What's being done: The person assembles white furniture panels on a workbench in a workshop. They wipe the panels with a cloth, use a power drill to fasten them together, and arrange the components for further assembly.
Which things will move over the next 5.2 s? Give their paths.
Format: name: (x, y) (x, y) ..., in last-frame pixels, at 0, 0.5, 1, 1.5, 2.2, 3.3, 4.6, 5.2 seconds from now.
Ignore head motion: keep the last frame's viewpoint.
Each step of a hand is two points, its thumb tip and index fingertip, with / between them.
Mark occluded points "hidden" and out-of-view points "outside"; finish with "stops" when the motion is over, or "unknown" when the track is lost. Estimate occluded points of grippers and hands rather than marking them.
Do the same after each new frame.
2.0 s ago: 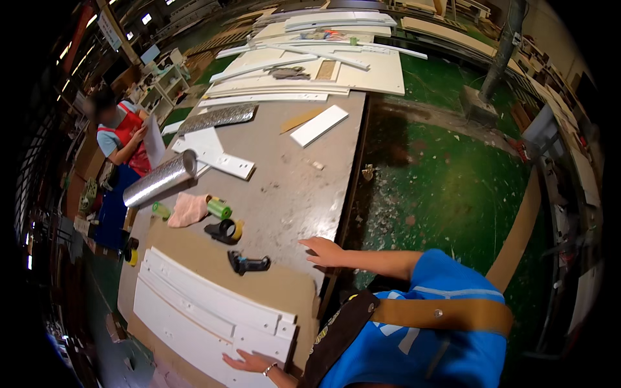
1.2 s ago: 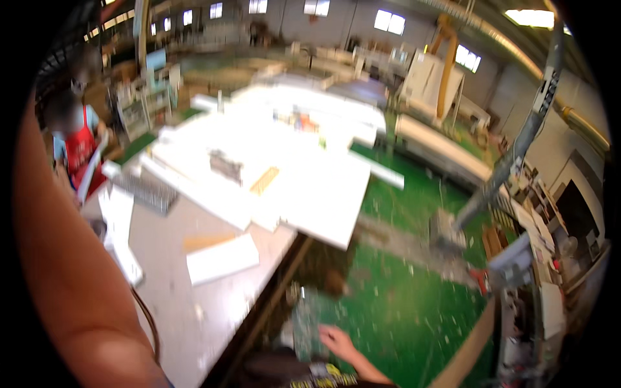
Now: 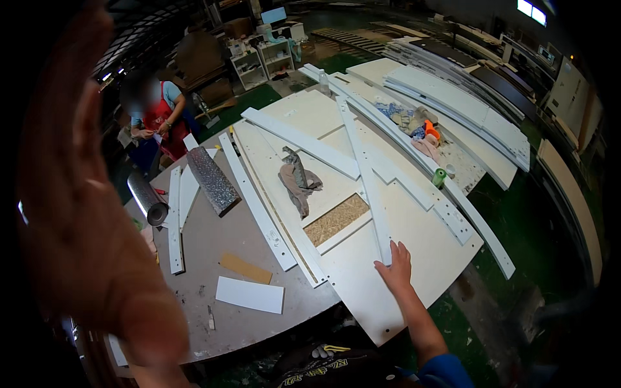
long narrow white slat: (364, 170) (362, 189) (326, 213) (259, 239) (393, 183) (400, 161) stops
long white board with label and holes: (254, 204) (254, 204) (254, 204) (254, 204) (254, 204) (253, 200) (398, 184) (391, 180)
right hand: (387, 263)/(400, 244) (331, 307)/(350, 277) (361, 212)/(363, 203) (338, 186)/(341, 175) (402, 219)/(402, 206) (295, 265)/(298, 256) (408, 235)/(408, 232) (394, 231)/(399, 223)

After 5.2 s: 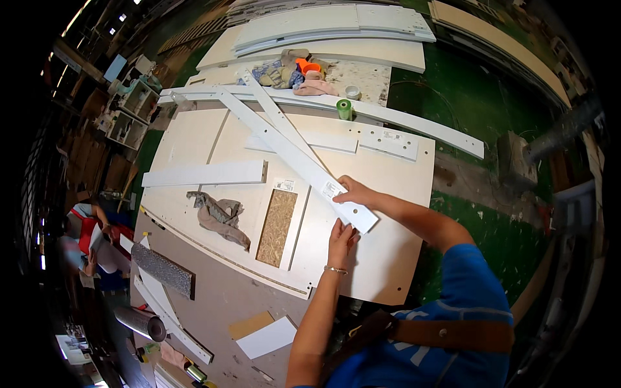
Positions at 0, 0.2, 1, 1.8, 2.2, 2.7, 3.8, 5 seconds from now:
long white board with label and holes: (291, 155) (290, 135) (259, 113) stops
short wide white panel: (388, 142) (388, 142) (384, 142) (324, 131) (271, 138) (301, 135) outside outside
medium narrow white strip: (320, 140) (320, 140) (320, 140) (320, 140) (316, 141) (332, 153) outside outside
left hand: (350, 225)/(344, 217) (347, 225)/(341, 219) (339, 250)/(339, 242) (341, 282)/(339, 273) (334, 324)/(331, 318) (340, 332)/(334, 327) outside outside/(235, 387)
right hand: (334, 199)/(333, 184) (326, 164)/(322, 135) (390, 163)/(394, 137) (293, 153)/(284, 127) (284, 153)/(276, 128) (301, 130)/(297, 131) outside outside

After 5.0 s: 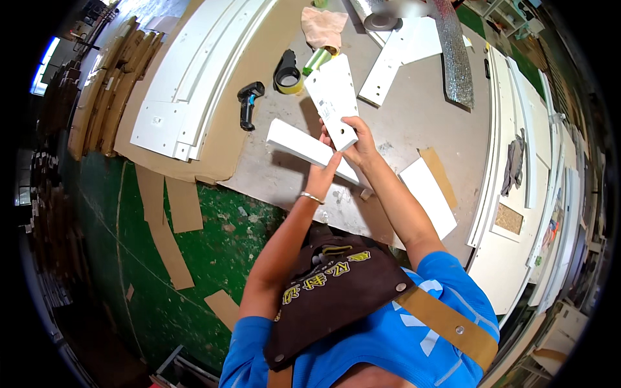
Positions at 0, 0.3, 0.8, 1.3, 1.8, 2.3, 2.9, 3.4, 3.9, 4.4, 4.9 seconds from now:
short wide white panel: (333, 100) (346, 107) (353, 148) (344, 153) (317, 144) (321, 144) (319, 142) (319, 141) (333, 157) stops
medium narrow white strip: (315, 151) (311, 170) (313, 171) (320, 181) stops
short narrow white strip: hidden (340, 127) (332, 163) (341, 172) stops
left hand: (336, 151)/(328, 134) (305, 153)/(312, 149) (295, 149)/(300, 151) (315, 130)/(305, 123) (283, 152)/(286, 150) (297, 168)/(301, 177) (295, 162)/(299, 173) (300, 158)/(300, 170) (340, 169)/(344, 176) (380, 197)/(376, 184) (429, 247)/(429, 231)
right hand: (347, 116)/(326, 114) (354, 147)/(352, 124) (373, 158)/(366, 161) (366, 167)/(362, 168) (379, 153)/(377, 152) (408, 169)/(407, 165) (388, 167)/(386, 163) (400, 254)/(399, 249) (455, 264)/(455, 259) (480, 280)/(481, 276) (463, 322)/(465, 318)

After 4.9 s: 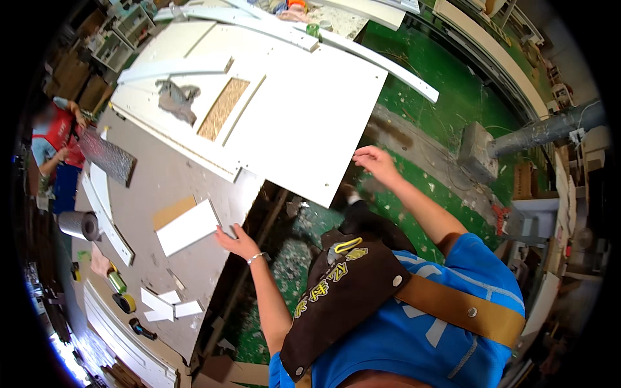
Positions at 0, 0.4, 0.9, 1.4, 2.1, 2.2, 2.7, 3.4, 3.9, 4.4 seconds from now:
clear plastic bottle with white cap: (178, 14) (178, 14) (178, 14) (178, 14) (182, 12) (181, 14) (176, 25) (182, 22) (204, 25) (460, 85)
left hand: (234, 225)/(217, 225) (281, 165)/(263, 164) (282, 171)/(266, 169) (259, 107)/(245, 104) (276, 81)/(261, 81) (277, 81)/(262, 82) (286, 82)/(270, 84) (278, 72)/(264, 76) (280, 66)/(265, 72) (427, 105)/(395, 124)
right hand: (359, 158)/(355, 153) (406, 107)/(409, 83) (422, 89)/(415, 71) (381, 27)/(372, 20) (187, 8)/(182, 6) (185, 9)/(179, 8) (164, 25)/(156, 22) (176, 17)/(174, 15) (200, 14)/(188, 11) (439, 80)/(431, 89)

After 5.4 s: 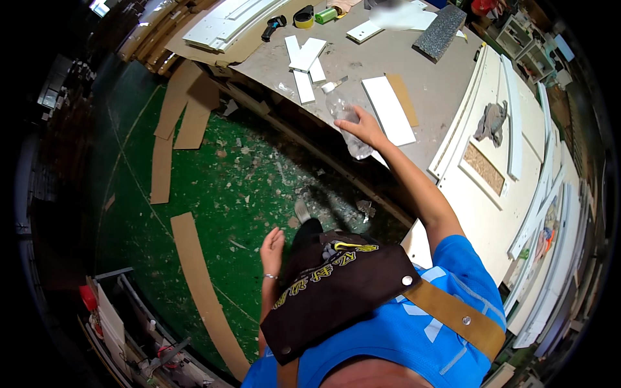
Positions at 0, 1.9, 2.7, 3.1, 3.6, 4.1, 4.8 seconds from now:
clear plastic bottle with white cap: (347, 122) (393, 49) (393, 49) (393, 49) (393, 49) (393, 47) (336, 63)
grey-brown wiping cloth: (492, 122) (494, 126) (307, 57) (311, 46) (358, 56) (371, 89) (371, 89)
left hand: (281, 236)/(277, 228) (302, 88)/(280, 78) (309, 86)/(291, 75) (312, 85)/(292, 74) (312, 83)/(292, 72) (312, 84)/(291, 71) (300, 88)/(285, 76)
right hand: (336, 125)/(344, 111) (483, 143)/(493, 148) (303, 76)/(302, 71) (315, 66)/(315, 65) (362, 78)/(366, 75) (390, 54)/(404, 48) (322, 63)/(337, 69)

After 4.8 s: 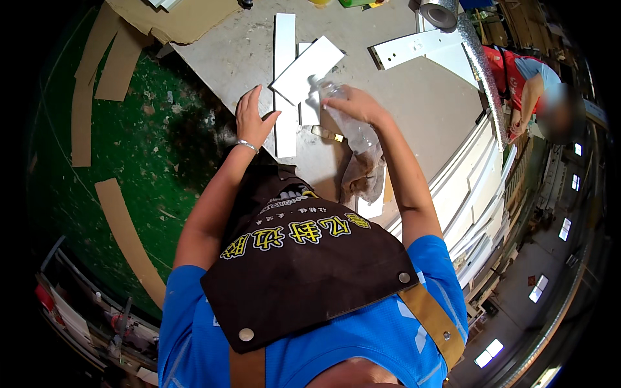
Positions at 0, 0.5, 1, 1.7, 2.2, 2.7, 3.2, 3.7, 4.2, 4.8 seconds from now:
short wide white panel: (307, 70) (308, 70) (232, 51) (244, 61) (242, 60) (240, 70) (245, 62) stops
clear plastic bottle with white cap: (344, 114) (344, 98) (432, 121) (426, 131) (426, 131) (426, 131) (426, 131) (426, 131) (424, 126) (281, 109)
grey-brown wiping cloth: (363, 167) (363, 167) (363, 167) (365, 155) (268, 63) (267, 39) (269, 57) (270, 135) (176, 149) (184, 171)
left hand: (276, 111)/(260, 86) (297, 104)/(276, 70) (222, 85)/(190, 66) (246, 98)/(213, 84) (248, 98)/(217, 85) (252, 100)/(220, 88) (249, 99)/(218, 86) (270, 135)/(263, 107) (164, 142)/(147, 129) (176, 164)/(160, 156)
right hand: (325, 101)/(337, 98) (335, 99)/(345, 79) (426, 116)/(444, 116) (383, 147)/(392, 144) (245, 90)/(238, 84) (252, 57)/(260, 59) (262, 69)/(265, 66) (309, 120)/(308, 107) (420, 118)/(439, 125) (257, 107)/(274, 94)

